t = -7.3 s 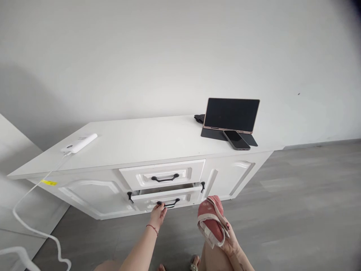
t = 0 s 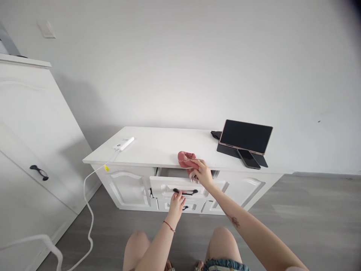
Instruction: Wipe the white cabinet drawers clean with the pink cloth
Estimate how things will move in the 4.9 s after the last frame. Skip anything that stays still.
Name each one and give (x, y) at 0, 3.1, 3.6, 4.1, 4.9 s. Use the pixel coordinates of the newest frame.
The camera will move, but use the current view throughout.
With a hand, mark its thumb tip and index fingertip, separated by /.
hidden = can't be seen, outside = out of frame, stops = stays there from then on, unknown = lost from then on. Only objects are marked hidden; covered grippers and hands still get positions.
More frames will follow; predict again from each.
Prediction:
pink cloth: (188, 161) hidden (196, 196) (198, 206) (180, 218)
white drawer with black handle: (184, 186) hidden (187, 212) (186, 212) (191, 212)

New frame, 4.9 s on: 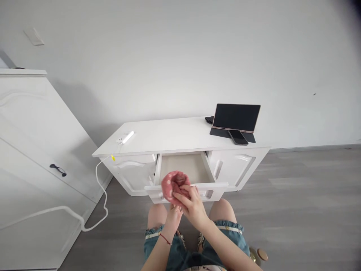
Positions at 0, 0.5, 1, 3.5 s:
pink cloth: (174, 187) (154, 187) (175, 188) (178, 194)
right hand: (179, 199)/(172, 192) (156, 200)/(149, 193) (177, 199)/(171, 192) (183, 193)/(183, 189)

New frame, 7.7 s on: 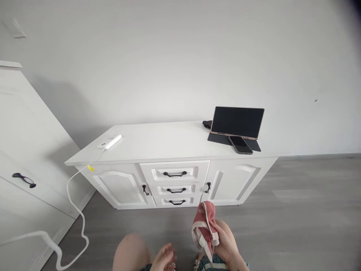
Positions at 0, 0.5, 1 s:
pink cloth: (205, 227) (197, 227) (197, 231)
left hand: (171, 240)/(169, 237) (174, 187)/(172, 189) (175, 198)/(173, 201)
right hand: (208, 221)/(203, 225) (202, 225)/(197, 217) (200, 224)/(195, 219)

